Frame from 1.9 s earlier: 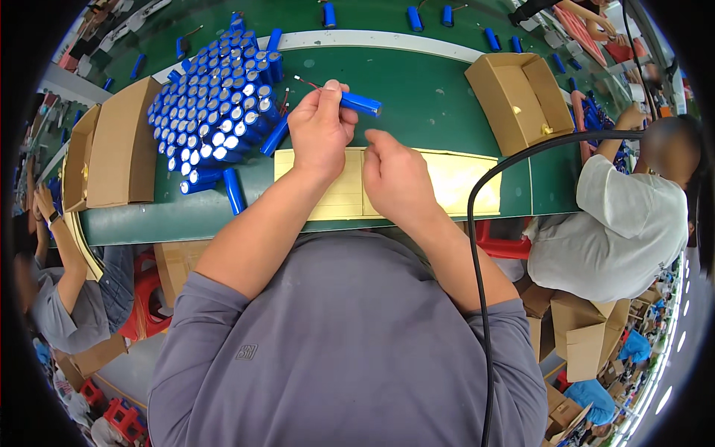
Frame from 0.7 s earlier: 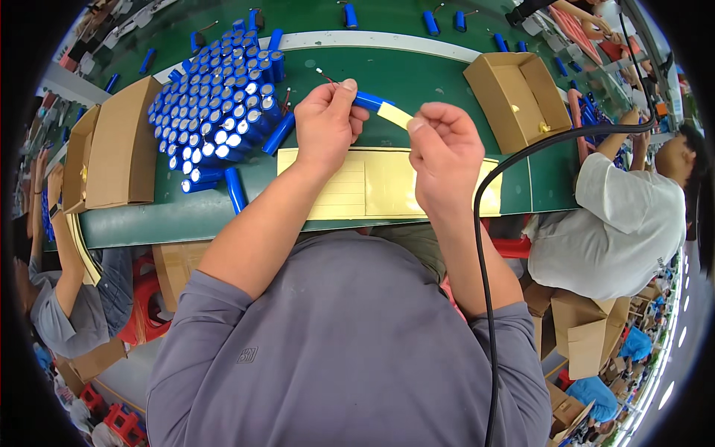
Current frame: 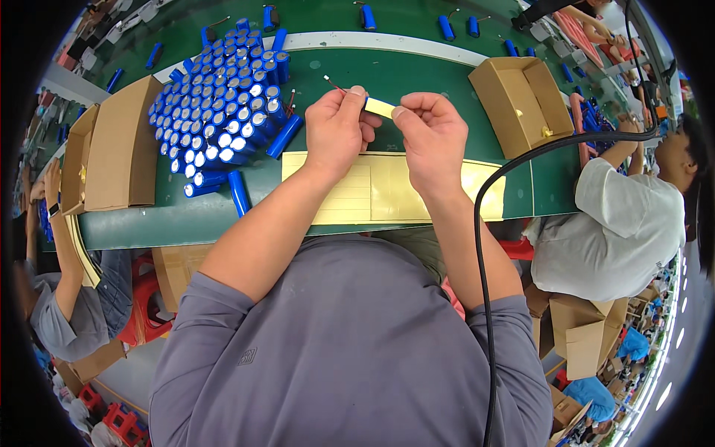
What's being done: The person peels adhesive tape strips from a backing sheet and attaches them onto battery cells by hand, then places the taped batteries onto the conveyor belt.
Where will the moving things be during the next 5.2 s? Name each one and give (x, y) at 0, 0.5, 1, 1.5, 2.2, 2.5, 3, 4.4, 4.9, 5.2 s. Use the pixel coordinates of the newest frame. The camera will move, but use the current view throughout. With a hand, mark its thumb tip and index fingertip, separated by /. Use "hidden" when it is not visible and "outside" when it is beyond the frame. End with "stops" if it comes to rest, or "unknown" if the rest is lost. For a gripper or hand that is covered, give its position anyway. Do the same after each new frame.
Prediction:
blue battery cell with wire: (372, 111) (375, 110) (377, 111) (380, 111) (388, 117) (389, 123) (404, 118) (447, 30) stops
yellow tape backing sheet: (392, 188) (392, 188) (392, 188) (392, 188) (392, 188) (392, 188) (392, 188) (392, 188) (409, 188) (402, 192)
yellow-backed black tape strip: (381, 108) (383, 108) (383, 110) (388, 111) (399, 116) (400, 123) (410, 115) hidden hidden hidden
left hand: (358, 88)/(369, 102) (362, 89)/(370, 101) (363, 91)/(373, 97) (383, 101)/(374, 107) (391, 125)/(391, 109) (392, 132)/(393, 115) (392, 121)/(396, 104) (374, 105)/(381, 107) (330, 185)/(336, 169) (342, 224)/(346, 200)
right hand: (398, 108)/(403, 102) (400, 106)/(405, 103) (398, 106)/(405, 100) (417, 104)/(424, 105) (410, 122)/(414, 100) (409, 125)/(409, 104) (548, 103)/(549, 99) (391, 212)/(397, 192) (401, 210)/(404, 191) (405, 185)/(403, 170)

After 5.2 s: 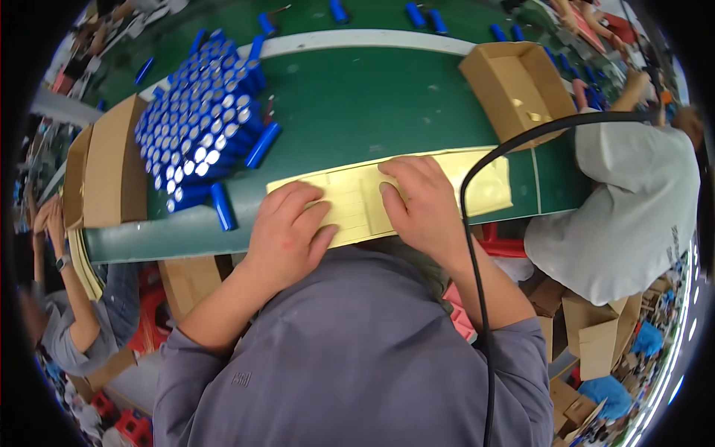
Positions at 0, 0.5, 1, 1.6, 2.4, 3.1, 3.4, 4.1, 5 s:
blue battery cell with wire: (263, 145) (263, 145) (266, 137) (328, 139) (351, 156) (349, 155) (353, 161) (344, 155) (342, 128)
yellow-backed black tape strip: hidden (345, 176) (368, 151) (392, 130) (357, 151) (357, 148) (363, 154) (356, 152) (349, 121)
left hand: (326, 233)/(326, 208) (333, 249)/(328, 202) (274, 167)/(261, 139) (329, 142)/(331, 127) (349, 161)/(357, 144) (355, 164)/(365, 146) (360, 174)/(366, 154) (351, 169)/(357, 142) (334, 147)/(341, 128)
right hand: (389, 188)/(386, 171) (353, 193)/(355, 181) (372, 154)/(376, 150) (393, 132)/(395, 128) (362, 142)/(364, 145) (364, 144)/(370, 115) (373, 151)/(375, 115) (492, 105)/(485, 89) (358, 145)/(368, 110)

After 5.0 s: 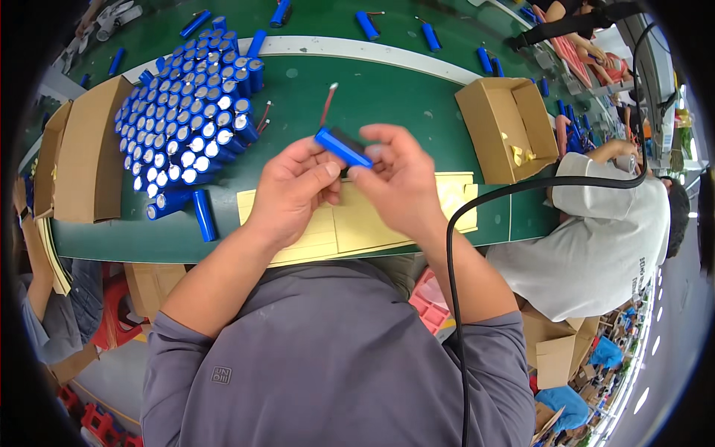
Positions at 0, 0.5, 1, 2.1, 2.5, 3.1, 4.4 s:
blue battery cell with wire: (344, 150) (432, 36) stops
left hand: (332, 166)/(340, 146) (349, 189)/(357, 176) (350, 195)/(358, 189) (335, 231)/(342, 221) (334, 229)/(341, 218) (341, 232)/(344, 220) (373, 260)/(381, 237)
right hand: (355, 166)/(368, 131) (412, 106)/(414, 103) (390, 346)/(384, 339) (511, 372)/(549, 349) (578, 422)/(554, 414) (608, 380)/(594, 377) (308, 91)/(303, 65)

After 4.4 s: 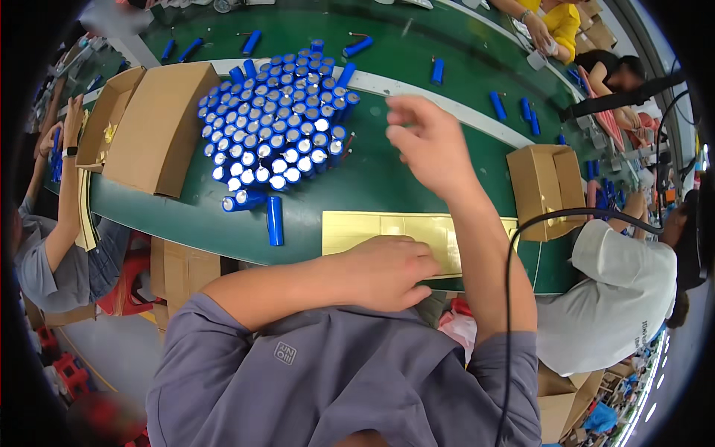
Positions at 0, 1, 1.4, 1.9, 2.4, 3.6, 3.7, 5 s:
blue battery cell with wire: hidden (408, 119) (400, 174) (437, 189) (427, 200) (416, 184) (417, 185) (415, 199)
blue battery cell with wire: hidden (411, 134) (386, 191) (389, 197) (384, 195) (377, 187) (377, 187) (386, 196)
blue battery cell with wire: hidden hidden hidden (402, 191) (393, 184) (380, 172) (381, 173) (394, 181)
yellow-backed black tape strip: hidden hidden hidden hidden hidden (402, 225) (400, 226) (421, 199)
left hand: (421, 290)/(431, 272) (411, 164)/(430, 178) (397, 161)/(416, 172) (413, 179)/(426, 177) (413, 170)/(418, 174) (397, 159)/(402, 165) (398, 162)/(403, 167) (415, 181)/(415, 179)
right hand: (395, 134)/(393, 109) (418, 122)/(423, 118) (408, 216)/(422, 192) (437, 209)/(450, 196) (425, 215)/(439, 204) (401, 238)/(405, 224) (398, 241)/(400, 226) (430, 199)/(431, 201)

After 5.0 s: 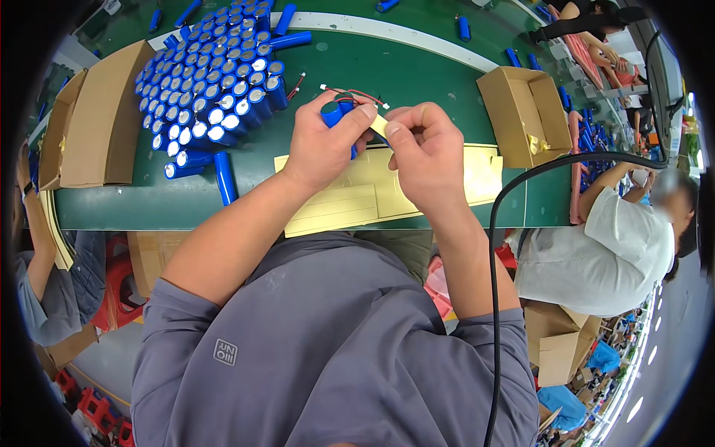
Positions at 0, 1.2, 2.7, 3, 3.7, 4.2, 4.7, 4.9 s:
blue battery cell with wire: (374, 129) (394, 137) (406, 106) (430, 75) (421, 84) (450, 87) (478, 77) (478, 82)
blue battery cell with wire: (341, 130) (352, 133) (337, 121) (337, 120) (346, 120) (352, 117) (361, 131) (356, 128)
blue battery cell with wire: (347, 112) (364, 117) (347, 110) (345, 103) (335, 97) (329, 93) (341, 100) (339, 96)
yellow-backed black tape strip: (381, 127) (395, 132) (404, 100) (431, 70) (426, 77) (453, 80) (483, 81) (481, 85)
left hand: (371, 107)/(372, 107) (386, 140)/(384, 124) (356, 97)/(365, 89) (363, 97)/(362, 88) (380, 117)/(364, 105) (356, 87)/(354, 88) (366, 96)/(374, 106) (362, 94)/(370, 105)
right hand: (392, 126)/(394, 128) (407, 135)/(407, 102) (427, 89)/(416, 65) (458, 69)/(445, 52) (453, 80)/(449, 68) (478, 87)/(475, 77) (504, 90)/(505, 73) (500, 93)/(503, 78)

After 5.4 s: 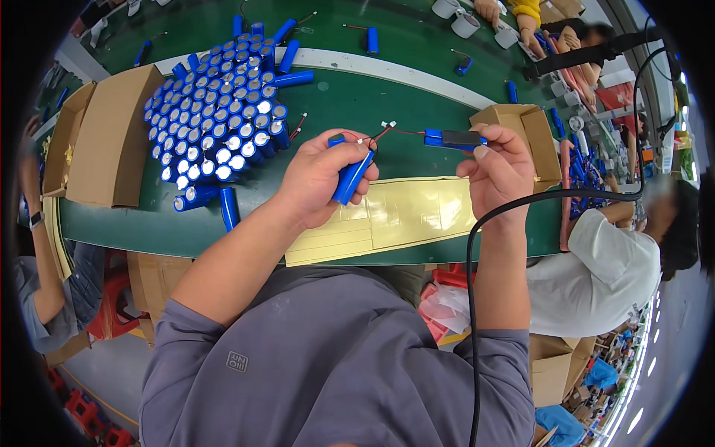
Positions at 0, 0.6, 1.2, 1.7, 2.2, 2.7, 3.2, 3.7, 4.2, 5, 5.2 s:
blue battery cell with wire: (455, 140) (437, 137) (427, 145) (428, 145) (461, 77) stops
blue battery cell with wire: (353, 177) (355, 186) (352, 190) (352, 195) (352, 180) (371, 168) (366, 154) (374, 163) (372, 163) (387, 167) (383, 163)
blue battery cell with wire: (337, 144) (343, 149) (342, 152) (347, 155) (336, 149) (332, 151) (324, 140) (331, 146) (330, 147) (346, 156) (348, 156)
yellow-backed black tape strip: (460, 137) (442, 141) (435, 141) (436, 139) hidden hidden hidden hidden hidden hidden hidden
yellow-backed black tape strip: hidden hidden hidden hidden hidden hidden hidden (371, 219) (370, 168) (392, 162) (391, 161)
left hand: (363, 145)/(366, 146) (370, 147)/(371, 154) (375, 148)/(371, 154) (381, 159)/(373, 164) (367, 140)/(366, 145) (358, 132)/(358, 133) (351, 125)/(346, 136) (359, 136)/(360, 138) (362, 141)/(364, 147) (374, 158)/(376, 144) (377, 165)/(379, 149)
right hand: (480, 148)/(484, 127) (457, 156)/(468, 138) (453, 154)/(456, 141) (456, 150)/(457, 137) (470, 74)/(474, 74) (372, 192)/(382, 167) (358, 227)/(359, 209) (375, 227)/(380, 223) (375, 167)/(377, 166) (395, 162)/(415, 128) (397, 166)/(418, 132)

